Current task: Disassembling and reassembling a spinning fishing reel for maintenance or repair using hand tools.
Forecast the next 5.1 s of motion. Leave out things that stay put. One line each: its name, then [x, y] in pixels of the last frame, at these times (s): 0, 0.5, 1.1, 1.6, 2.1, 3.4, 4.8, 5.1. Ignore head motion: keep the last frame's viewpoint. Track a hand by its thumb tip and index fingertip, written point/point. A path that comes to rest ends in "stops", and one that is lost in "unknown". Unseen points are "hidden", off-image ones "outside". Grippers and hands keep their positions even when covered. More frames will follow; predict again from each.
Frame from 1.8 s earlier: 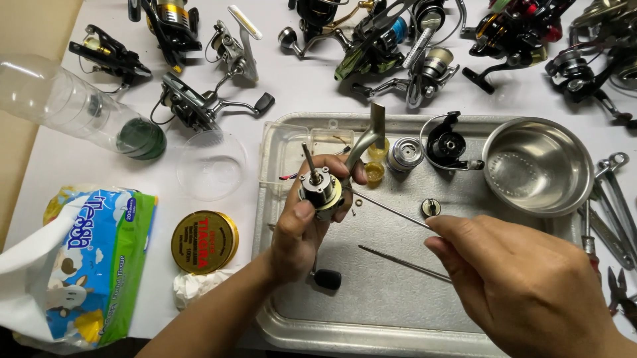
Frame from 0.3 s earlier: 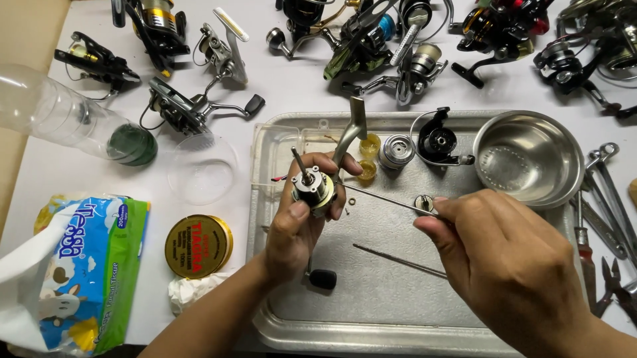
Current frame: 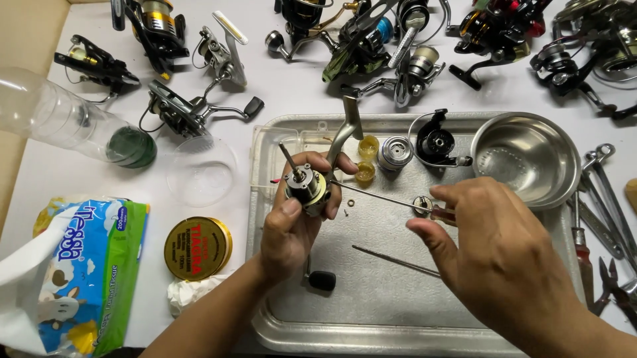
partly disassembled spinning reel body: [312, 191] [315, 192] [317, 190] [317, 191] [316, 189] [324, 195] [322, 191] [321, 191]
left hand: [298, 202]/[325, 172] [305, 207]/[330, 176] [307, 205]/[332, 172] [306, 204]/[332, 173] [302, 205]/[332, 173] [315, 218]/[340, 179] [314, 212]/[337, 175] [313, 209]/[336, 174]
right hand: [411, 230]/[440, 193] [423, 221]/[442, 212] [422, 213]/[451, 211] [413, 227]/[433, 213] [430, 222]/[445, 204] [423, 220]/[452, 210] [421, 222]/[443, 217] [425, 218]/[439, 211]

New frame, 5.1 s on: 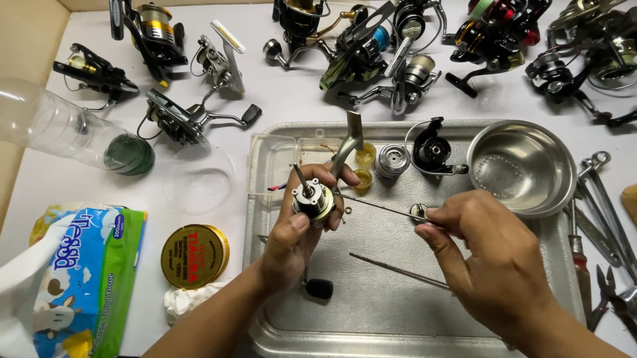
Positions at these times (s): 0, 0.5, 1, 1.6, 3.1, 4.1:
partly disassembled spinning reel body: [317, 202] [319, 203] [318, 203] [304, 200] [323, 219] [322, 229]
long screwdriver with dark magenta handle: [420, 219] [417, 220] [415, 222] [426, 179] [423, 255] [425, 261]
tiny dark screw: hidden hidden [352, 199] [361, 215] stops
left hand: [309, 221]/[331, 185] [314, 224]/[336, 189] [310, 222]/[334, 189] [291, 216]/[319, 183] [310, 236]/[342, 206] [313, 250]/[338, 215]
right hand: [420, 228]/[435, 222] [413, 220]/[421, 217] [416, 224]/[419, 225] [438, 198]/[425, 197] [443, 257]/[420, 281] [444, 272]/[421, 270]

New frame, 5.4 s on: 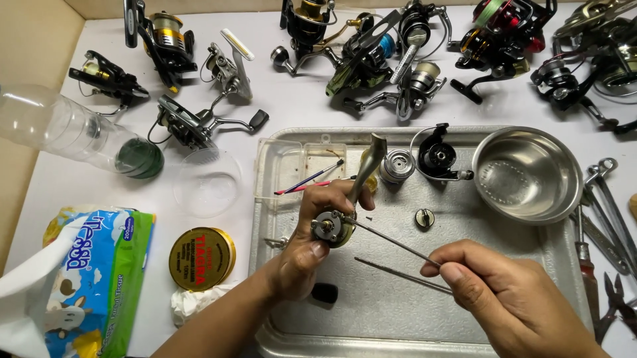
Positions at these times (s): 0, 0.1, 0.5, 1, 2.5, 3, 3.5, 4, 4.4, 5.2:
partly disassembled spinning reel body: [333, 226] [333, 226] [334, 229] [336, 239] [330, 216] [326, 216] [327, 217] [328, 219] [331, 222] [333, 220]
long screwdriver with dark magenta handle: [430, 261] [430, 261] [430, 264] [425, 271] [433, 239] [429, 258] [426, 253] [427, 255] [428, 255] [433, 244]
left hand: [324, 248]/[348, 212] [324, 248]/[348, 212] [328, 249]/[347, 213] [331, 260]/[350, 223] [321, 241]/[339, 204] [317, 235]/[340, 205] [316, 236]/[340, 205] [319, 236]/[342, 207] [325, 244]/[345, 211] [324, 242]/[346, 210]
right hand: [449, 269]/[425, 279] [448, 270]/[424, 280] [448, 273]/[416, 278] [444, 284]/[412, 294] [439, 258]/[437, 235] [449, 264]/[427, 283] [440, 270]/[431, 262] [440, 270]/[430, 264] [438, 274]/[434, 255] [434, 254]/[462, 256]

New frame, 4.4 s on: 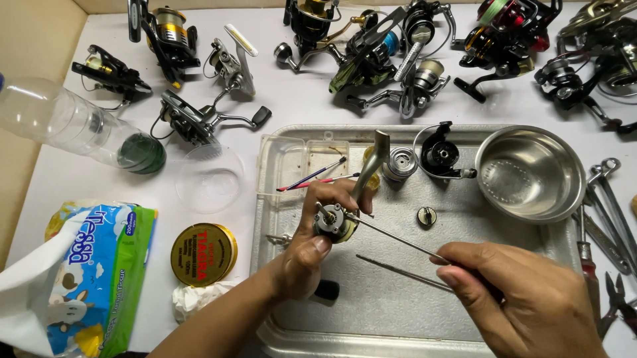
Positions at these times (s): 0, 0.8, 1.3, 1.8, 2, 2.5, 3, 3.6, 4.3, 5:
long screwdriver with dark magenta handle: [433, 255] [439, 244] [437, 239] [441, 243] [438, 243] [433, 245] [431, 247] [443, 246] [437, 242] [435, 252]
right hand: [443, 273]/[439, 255] [439, 254]/[467, 256] [448, 249]/[443, 233] [445, 254]/[453, 237] [436, 256]/[458, 253] [447, 256]/[432, 250] [447, 258]/[427, 255] [435, 269]/[449, 234] [434, 263]/[448, 235] [451, 270]/[443, 261]

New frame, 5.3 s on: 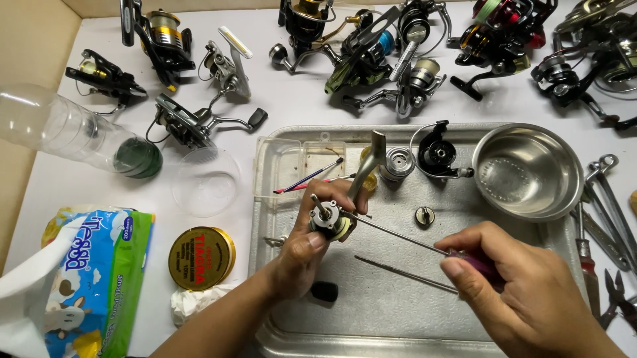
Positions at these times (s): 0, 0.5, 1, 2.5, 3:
right hand: [450, 266]/[442, 254] [442, 271]/[459, 259] [437, 263]/[459, 250] [453, 263]/[436, 260] [456, 263]/[438, 261]

